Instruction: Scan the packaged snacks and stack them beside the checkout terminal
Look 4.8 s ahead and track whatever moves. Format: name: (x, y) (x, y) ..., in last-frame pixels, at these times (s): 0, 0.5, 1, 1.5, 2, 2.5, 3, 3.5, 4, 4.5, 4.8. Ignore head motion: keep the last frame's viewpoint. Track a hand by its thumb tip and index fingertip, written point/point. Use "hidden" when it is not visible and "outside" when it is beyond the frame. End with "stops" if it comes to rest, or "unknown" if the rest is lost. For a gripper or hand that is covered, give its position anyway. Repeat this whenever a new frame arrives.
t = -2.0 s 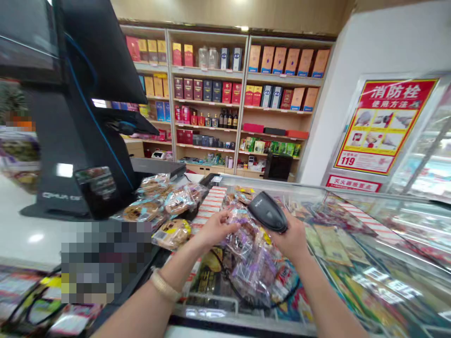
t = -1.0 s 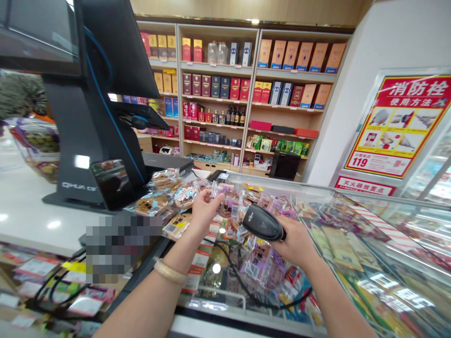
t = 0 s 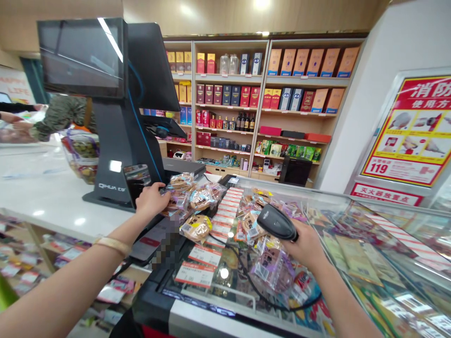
blue-trimmed clear snack packet: (248, 225) (254, 223) (254, 222) (242, 205) (241, 203) (235, 201) (181, 191) (186, 190) (184, 196) stops
left hand: (171, 193)/(166, 187) (245, 216)/(244, 205) (254, 234)/(252, 208) (238, 206)/(234, 205) (235, 202)/(232, 201) (229, 197)/(224, 191) (174, 187)/(168, 185) (197, 188)/(194, 177) (274, 264)/(267, 237) (275, 280)/(265, 246) (277, 258)/(266, 245)

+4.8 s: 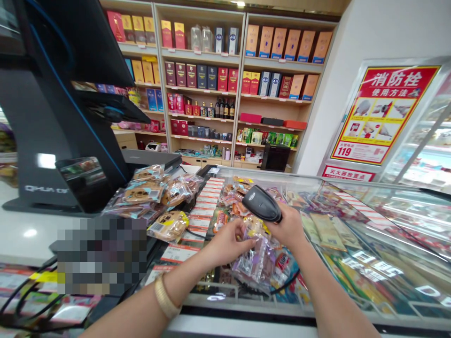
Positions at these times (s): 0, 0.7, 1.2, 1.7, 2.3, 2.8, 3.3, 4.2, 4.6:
black barcode scanner: (262, 205) (255, 213) (256, 212) (256, 212) (264, 203) (266, 201) (265, 204) (263, 207) (256, 212)
purple snack packet: (256, 259) (219, 194) (219, 195) (162, 173) (169, 179) (156, 183) stops
yellow-trimmed clear snack packet: (255, 228) (255, 228) (255, 228) (255, 228) (255, 228) (256, 231) (256, 233) (215, 188) (218, 190)
left hand: (257, 247)/(247, 235) (217, 197)/(211, 194) (217, 198)/(211, 195) (157, 171)/(150, 167) (184, 181)/(180, 168) (257, 240)/(246, 209) (262, 247)/(246, 222) (220, 194)/(211, 194) (220, 193)/(211, 194)
right hand: (266, 215)/(265, 213) (260, 223)/(257, 218) (260, 224)/(256, 218) (260, 223)/(258, 218) (266, 214)/(266, 209) (266, 213)/(266, 205) (266, 214)/(266, 208) (263, 218)/(263, 215) (259, 222)/(256, 216)

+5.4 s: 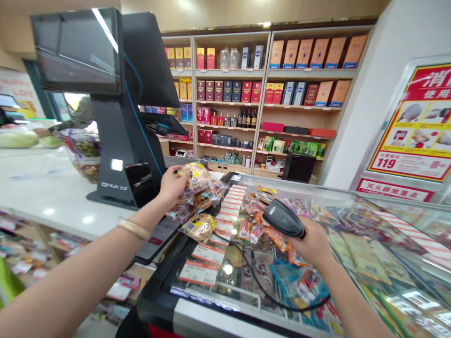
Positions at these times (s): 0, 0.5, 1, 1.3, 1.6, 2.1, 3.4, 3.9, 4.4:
black barcode scanner: (284, 219) (289, 215) (303, 207) (299, 209) (297, 210) (293, 210) (278, 224) stops
yellow-trimmed clear snack packet: (195, 176) (187, 182) stops
yellow-trimmed clear snack packet: (266, 194) (266, 194) (266, 194) (266, 194) (265, 193) (253, 186) (232, 192) (184, 167) (182, 174)
left hand: (191, 174)/(185, 169) (184, 176)/(175, 168) (249, 188)/(256, 175) (255, 190)/(266, 187) (253, 190)/(258, 190) (242, 185)/(237, 184) (228, 184)/(224, 180) (174, 163)/(171, 163) (170, 165)/(170, 169)
right hand: (285, 230)/(285, 226) (291, 226)/(291, 222) (300, 217)/(305, 218) (299, 219)/(301, 217) (296, 219)/(298, 215) (293, 221)/(294, 218) (281, 234)/(278, 226) stops

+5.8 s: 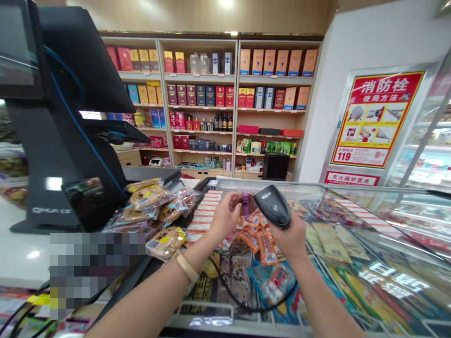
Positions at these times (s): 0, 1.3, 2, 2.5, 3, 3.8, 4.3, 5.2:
black barcode scanner: (273, 206) (246, 231) (250, 225) (250, 225) (251, 223) (272, 206) stops
purple snack packet: (245, 204) (207, 209) (170, 185) (164, 188) (171, 190) (176, 190) stops
blue-trimmed clear snack packet: hidden hidden hidden hidden hidden (243, 201) (240, 199) (234, 197)
left hand: (243, 206)/(241, 197) (199, 199)/(225, 207) (166, 183)/(160, 173) (163, 180)/(160, 172) (173, 181)/(171, 182) (238, 198)/(238, 188) unknown
right hand: (271, 217)/(274, 216) (251, 243)/(244, 233) (252, 237)/(250, 229) (252, 235)/(251, 229) (252, 234)/(250, 225) (270, 217)/(274, 219) stops

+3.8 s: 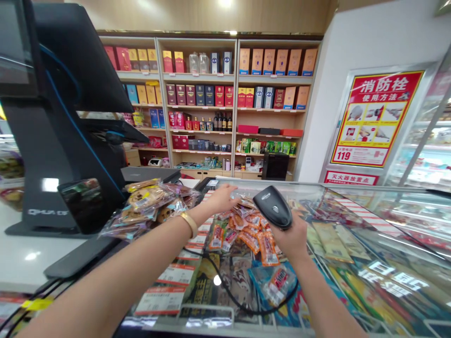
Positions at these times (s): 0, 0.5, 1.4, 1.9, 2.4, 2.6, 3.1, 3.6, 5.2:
black barcode scanner: (273, 207) (276, 204) (274, 205) (270, 210) (250, 226) (250, 227) (255, 223) (254, 223) (265, 207)
blue-trimmed clear snack packet: (243, 201) (240, 200) (234, 197) (219, 206) (213, 205) (214, 206) (196, 193) (154, 176) (153, 183)
right hand: (271, 217)/(275, 220) (273, 215)/(276, 214) (270, 216)/(274, 216) (267, 221)/(270, 221) (257, 237)/(253, 232) (256, 237)/(254, 233) (259, 234)/(254, 226) (256, 234)/(253, 226) (267, 219)/(269, 216)

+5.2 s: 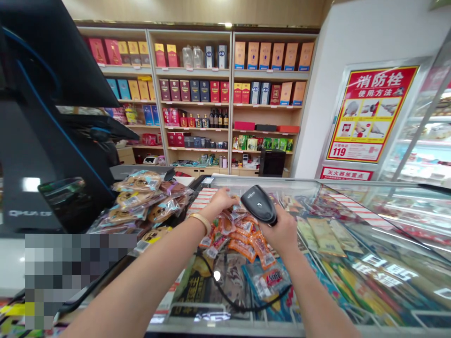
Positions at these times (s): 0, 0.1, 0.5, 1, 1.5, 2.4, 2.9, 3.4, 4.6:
black barcode scanner: (259, 205) (259, 206) (255, 208) (247, 216) (248, 217) (250, 219) (253, 218) (255, 213) (251, 213)
blue-trimmed clear snack packet: hidden hidden (220, 189) (211, 193) (175, 207) hidden hidden (25, 272) (25, 272)
purple snack packet: hidden hidden hidden hidden (220, 207) (220, 207) (220, 207) (220, 207) (219, 199)
right hand: (260, 216)/(262, 213) (260, 216)/(262, 212) (256, 220)/(258, 217) (250, 227)/(247, 217) (253, 227)/(249, 218) (253, 229)/(251, 218) (256, 228)/(254, 222) (257, 225)/(258, 220) (255, 225)/(253, 218)

